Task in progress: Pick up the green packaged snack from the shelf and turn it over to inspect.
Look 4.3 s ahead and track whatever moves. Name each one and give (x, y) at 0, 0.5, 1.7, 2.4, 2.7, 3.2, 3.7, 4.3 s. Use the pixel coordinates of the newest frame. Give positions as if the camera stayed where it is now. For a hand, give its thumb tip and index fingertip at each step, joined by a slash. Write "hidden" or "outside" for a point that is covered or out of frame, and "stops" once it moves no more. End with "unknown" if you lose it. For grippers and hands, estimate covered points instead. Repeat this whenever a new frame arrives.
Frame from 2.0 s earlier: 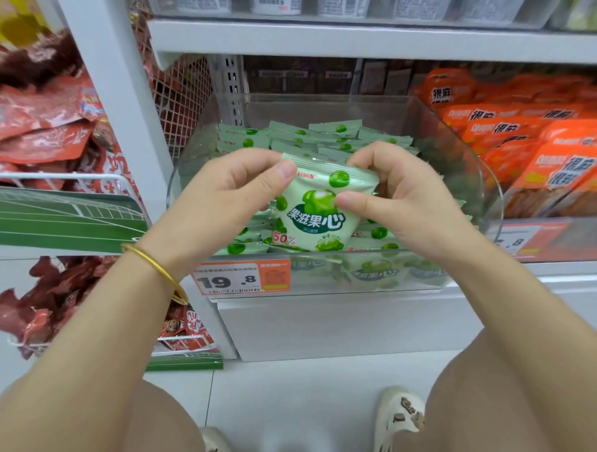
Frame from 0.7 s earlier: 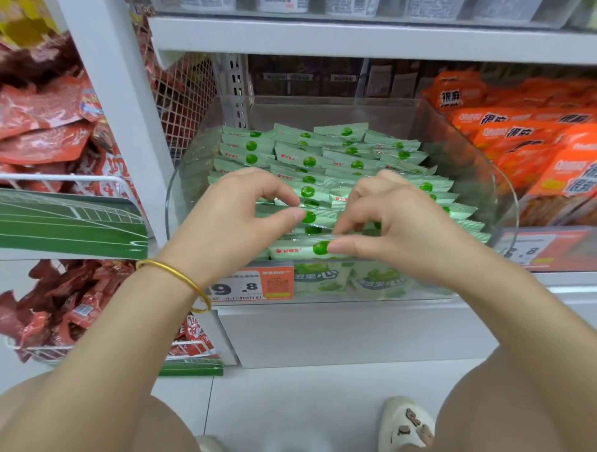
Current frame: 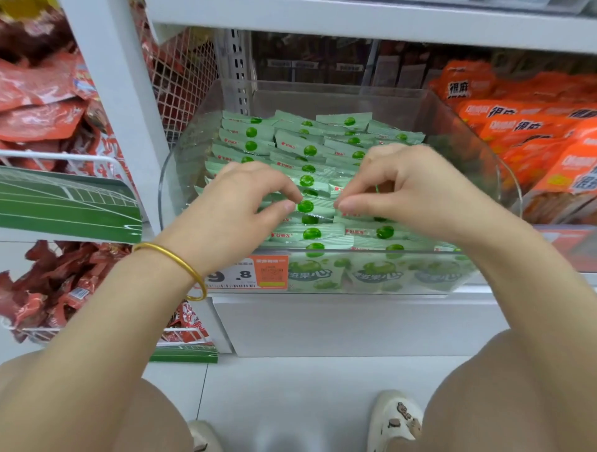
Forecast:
green grape candy packet: (303, 233) (302, 230) (361, 162) (366, 156) (369, 140) (342, 122) (369, 152) (318, 169)
left hand: (295, 199)/(306, 194) (301, 239)/(310, 204) (347, 203)/(345, 123) (346, 196)/(334, 114) (330, 166)/(325, 111) (337, 172)/(333, 97) (352, 206)/(359, 100) (274, 146)/(279, 143)
right hand: (329, 207)/(329, 205) (308, 225)/(312, 225) (389, 117)/(370, 144) (396, 123)/(379, 130) (403, 120)/(393, 122) (397, 115)/(382, 103) (392, 125)/(385, 97) (338, 174)/(334, 128)

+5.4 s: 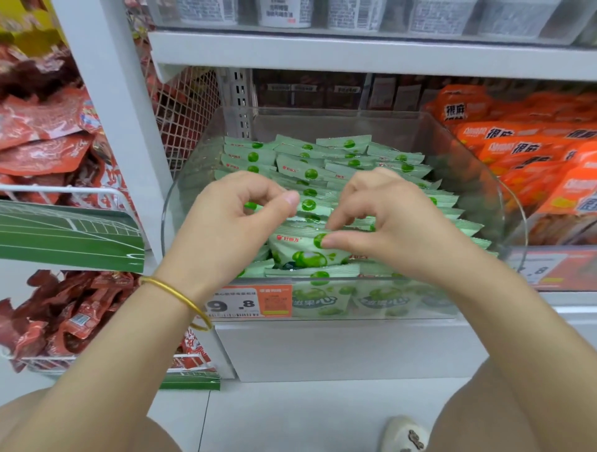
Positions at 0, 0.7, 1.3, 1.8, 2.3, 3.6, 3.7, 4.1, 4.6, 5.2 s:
green grape candy packet: hidden (301, 244) (317, 178) (352, 170) (378, 185) (353, 176) (351, 181) (340, 176) (328, 170) (315, 212)
left hand: (298, 194)/(295, 214) (294, 235)/(304, 215) (305, 171)/(309, 142) (344, 192)/(350, 129) (377, 213)/(364, 128) (340, 225)/(321, 105) (336, 228)/(317, 113) (294, 193)/(305, 159) (255, 170)/(273, 165) (251, 171)/(271, 162)
right hand: (310, 243)/(317, 234) (300, 235)/(305, 238) (336, 157)/(337, 161) (373, 121)/(378, 177) (413, 147)/(394, 184) (380, 160)/(395, 114) (377, 162)/(393, 114) (390, 159)/(380, 125) (339, 172)/(350, 155) (314, 198)/(312, 171)

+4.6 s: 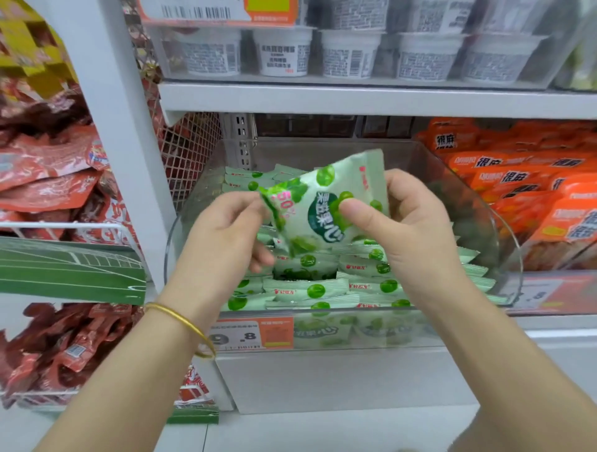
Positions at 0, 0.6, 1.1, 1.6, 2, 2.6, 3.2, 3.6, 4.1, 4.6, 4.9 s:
green grape candy packet: (326, 205) (315, 244) (303, 263) (301, 268) (298, 274) (303, 278) stops
green grape candy packet: hidden hidden hidden hidden (300, 261) (300, 261) (303, 238) (338, 201) (358, 209) (350, 191) (332, 180)
left hand: (256, 205)/(273, 199) (252, 205)/(271, 196) (280, 223)/(283, 235) (292, 236)/(279, 271) (295, 254)/(286, 261) (288, 248)/(299, 224) (298, 257)/(278, 173) (330, 234)/(304, 158) (345, 263)/(346, 163) (356, 236)/(333, 183) (322, 221)/(332, 164)
right hand: (337, 208)/(347, 192) (313, 231)/(311, 204) (300, 258)/(308, 245) (299, 266)/(308, 260) (294, 275)/(303, 268) (308, 235)/(312, 234) (305, 212)/(307, 215) (371, 171)/(356, 184) (380, 170)/(367, 184) (377, 170)/(356, 172) (378, 166)/(361, 170)

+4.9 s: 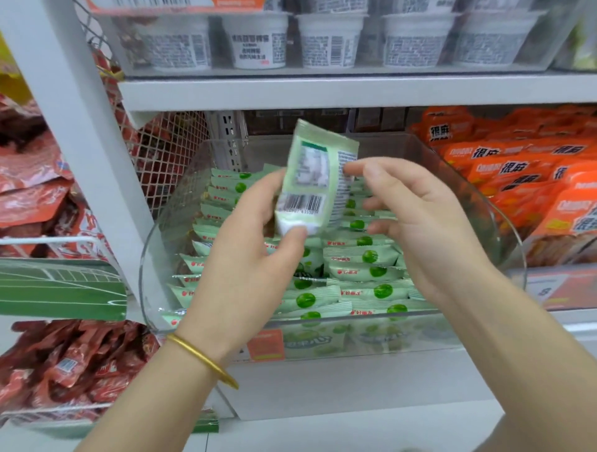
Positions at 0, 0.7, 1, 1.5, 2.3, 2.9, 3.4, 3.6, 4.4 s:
green grape candy packet: (315, 180) (355, 213) (348, 212) (302, 211) (291, 247) (285, 261) (281, 271) (290, 267) (290, 267)
green grape candy packet: hidden hidden hidden hidden hidden hidden (286, 253) (286, 253) (293, 204)
left hand: (308, 225)/(315, 163) (337, 252)/(324, 151) (337, 239)/(306, 162) (265, 198)/(263, 202) (249, 199)/(270, 199) (268, 221)/(265, 238) (275, 247)/(267, 257) (268, 225)/(266, 226) (287, 237)/(256, 159)
right hand: (366, 163)/(348, 168) (361, 181)/(355, 165) (360, 184)/(361, 169) (339, 224)/(325, 180) (295, 236)/(296, 223) (287, 258)/(293, 235) (288, 264)/(297, 257) (298, 240)/(304, 239) (325, 178)/(323, 188)

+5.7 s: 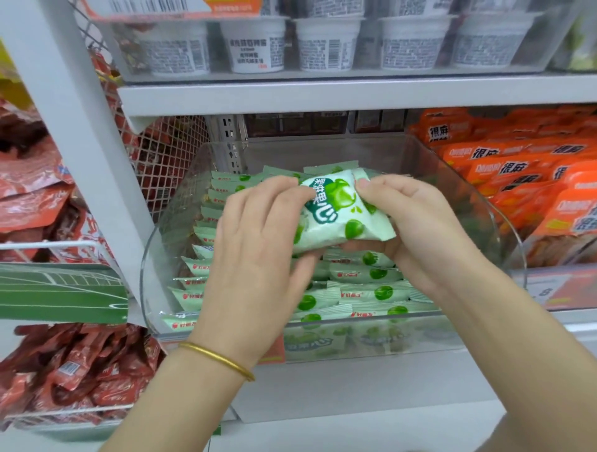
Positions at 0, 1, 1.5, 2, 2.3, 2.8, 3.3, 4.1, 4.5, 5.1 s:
green grape candy packet: (334, 211) (324, 203) (307, 203) (306, 216) (300, 225) (290, 238) (286, 254) stops
green grape candy packet: hidden hidden hidden hidden hidden hidden hidden (287, 240) (291, 211) (351, 212)
left hand: (317, 248)/(308, 194) (326, 232)/(294, 152) (260, 203)/(273, 192) (246, 233)/(248, 204) (245, 235)/(247, 209) (246, 230)/(247, 200) (271, 236)/(275, 238) (274, 230)/(279, 199) (273, 232)/(247, 154) (350, 260)/(347, 144)
right hand: (355, 180)/(347, 197) (354, 176)/(351, 160) (322, 205)/(322, 171) (310, 205)/(310, 186) (307, 207)/(304, 190) (286, 229)/(282, 209) (288, 250)/(296, 245) (294, 232)/(295, 229) (299, 186)/(303, 188) (379, 169)/(378, 174)

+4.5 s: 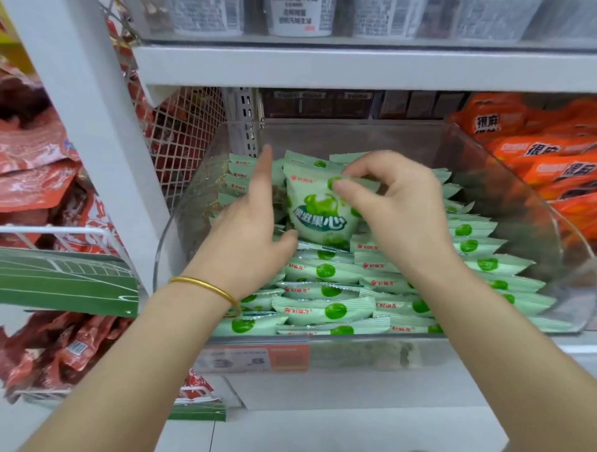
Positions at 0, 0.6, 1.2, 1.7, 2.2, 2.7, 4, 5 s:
green grape candy packet: (323, 205) (402, 214) (403, 210) (405, 197) (395, 188) (418, 200) (358, 203) (312, 224)
left hand: (298, 226)/(275, 136) (398, 271)/(412, 131) (405, 263)/(401, 141) (367, 239)/(369, 165) (405, 231)/(403, 177) (425, 260)/(414, 167) (310, 180)/(315, 180) (267, 203)/(289, 163)
right hand: (333, 177)/(339, 180) (438, 164)/(438, 170) (448, 176)/(437, 186) (448, 184)/(441, 181) (489, 160)/(435, 159) (444, 183)/(449, 153) (408, 220)/(407, 169) (305, 223)/(313, 204)

